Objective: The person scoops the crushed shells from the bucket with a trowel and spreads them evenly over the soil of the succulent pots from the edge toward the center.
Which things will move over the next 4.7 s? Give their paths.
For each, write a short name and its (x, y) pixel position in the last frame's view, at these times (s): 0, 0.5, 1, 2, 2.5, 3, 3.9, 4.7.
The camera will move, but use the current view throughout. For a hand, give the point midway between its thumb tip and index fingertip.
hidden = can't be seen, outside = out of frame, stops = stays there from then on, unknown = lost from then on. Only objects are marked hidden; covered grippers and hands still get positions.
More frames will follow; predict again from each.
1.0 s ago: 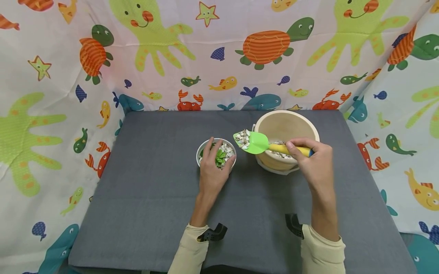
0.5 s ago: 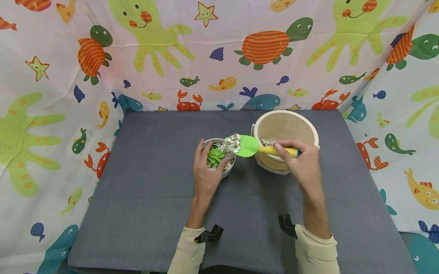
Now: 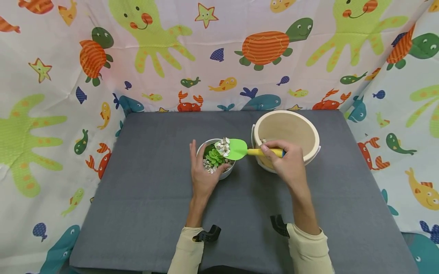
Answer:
green trowel with yellow handle: (248, 151) (236, 154) (226, 154) (248, 137) (282, 131) (305, 133) (299, 143) (288, 143)
left hand: (219, 154) (213, 154) (212, 154) (213, 154) (214, 159) (220, 159) (273, 146) (272, 147)
right hand: (263, 146) (245, 149) (228, 154) (253, 143) (292, 136) (311, 134) (303, 146) (291, 140)

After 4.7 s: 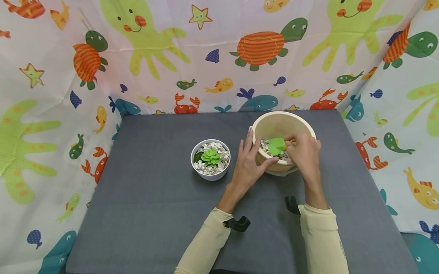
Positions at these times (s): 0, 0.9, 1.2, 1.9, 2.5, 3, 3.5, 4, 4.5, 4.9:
green trowel with yellow handle: (285, 144) (288, 144) (293, 143) (303, 143) (299, 142) (292, 142) (283, 142) (273, 143) (258, 144) (242, 147)
left hand: (269, 148) (268, 148) (268, 148) (268, 148) (259, 146) (248, 144) (235, 141) (222, 143) (207, 147) (202, 154)
right hand: (287, 141) (304, 137) (312, 136) (326, 137) (326, 136) (319, 136) (308, 137) (296, 138) (278, 139) (259, 140)

